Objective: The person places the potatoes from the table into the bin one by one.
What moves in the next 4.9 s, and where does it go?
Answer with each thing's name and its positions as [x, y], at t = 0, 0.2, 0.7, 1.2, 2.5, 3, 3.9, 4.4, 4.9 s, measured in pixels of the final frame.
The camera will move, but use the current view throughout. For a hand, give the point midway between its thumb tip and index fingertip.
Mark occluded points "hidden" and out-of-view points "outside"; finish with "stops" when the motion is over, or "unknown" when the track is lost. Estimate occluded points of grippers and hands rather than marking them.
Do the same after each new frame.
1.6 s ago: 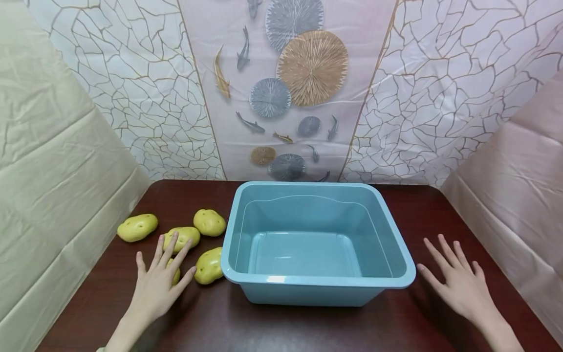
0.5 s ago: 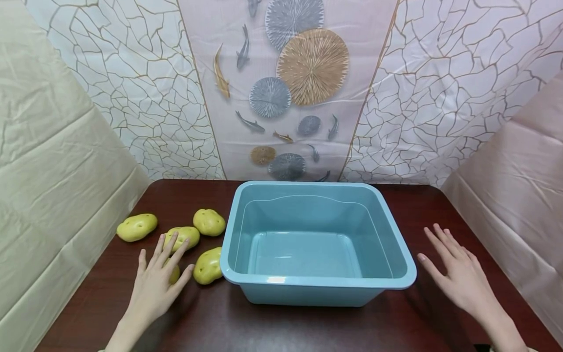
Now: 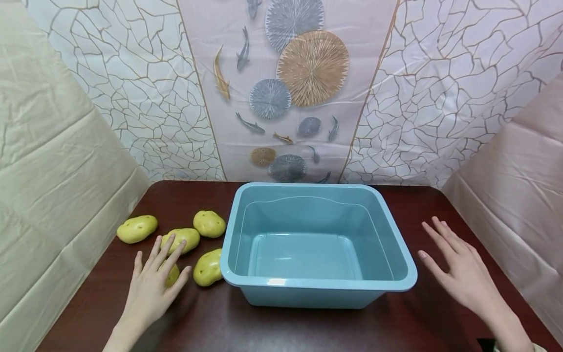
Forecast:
left hand: [196, 254] [195, 254] [198, 253] [202, 256] [210, 259] [212, 260] [221, 260] stops
right hand: [424, 237] [423, 235] [410, 237] [394, 240] [368, 249] [359, 249] unknown

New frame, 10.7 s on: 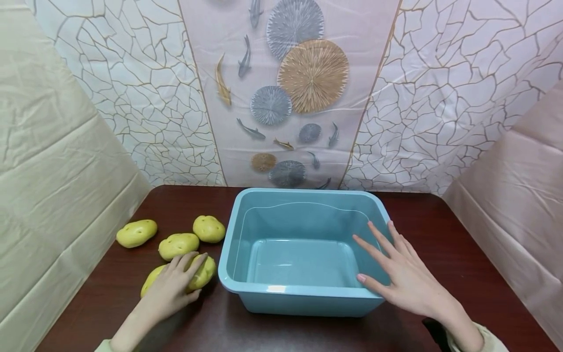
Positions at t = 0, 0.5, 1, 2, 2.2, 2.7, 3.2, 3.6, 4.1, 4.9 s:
yellow potato: [198, 274] [194, 271] [191, 267] [189, 259] [188, 256] [189, 251] [191, 247] [191, 244] [197, 241] [216, 235]
left hand: [211, 270] [207, 267] [203, 265] [200, 258] [199, 256] [198, 251] [200, 248] [202, 245] [207, 242] [226, 236]

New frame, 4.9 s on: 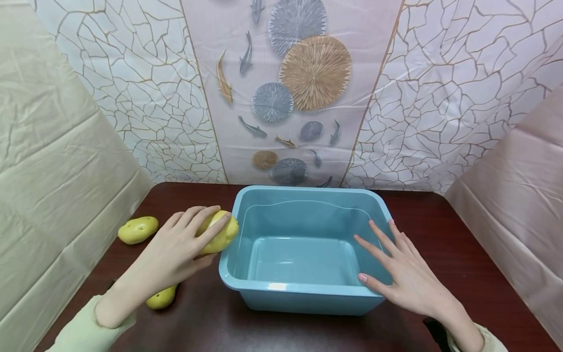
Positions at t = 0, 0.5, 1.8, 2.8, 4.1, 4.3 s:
yellow potato: [216, 233] [232, 230] [254, 232] [274, 244] [284, 250] [281, 246]
left hand: [226, 234] [241, 230] [265, 236] [282, 248] [292, 254] [290, 251]

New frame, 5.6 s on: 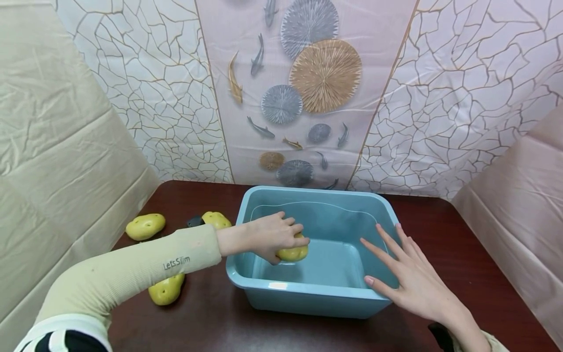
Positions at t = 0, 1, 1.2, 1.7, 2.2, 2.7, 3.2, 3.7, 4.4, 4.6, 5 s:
yellow potato: [291, 246] [274, 251] stops
left hand: [301, 252] [300, 249] [298, 248] [295, 245] [289, 242] [286, 241] [282, 240] [278, 239] [263, 232] [259, 231] [248, 230]

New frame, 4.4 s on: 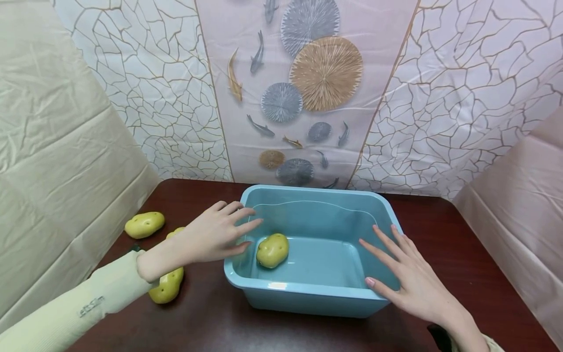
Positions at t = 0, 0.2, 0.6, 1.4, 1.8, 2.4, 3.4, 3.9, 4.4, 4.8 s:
left hand: [262, 232] [257, 231] [247, 229] [229, 233] [219, 234] [203, 240] [192, 262] [193, 266] [192, 272] [191, 275]

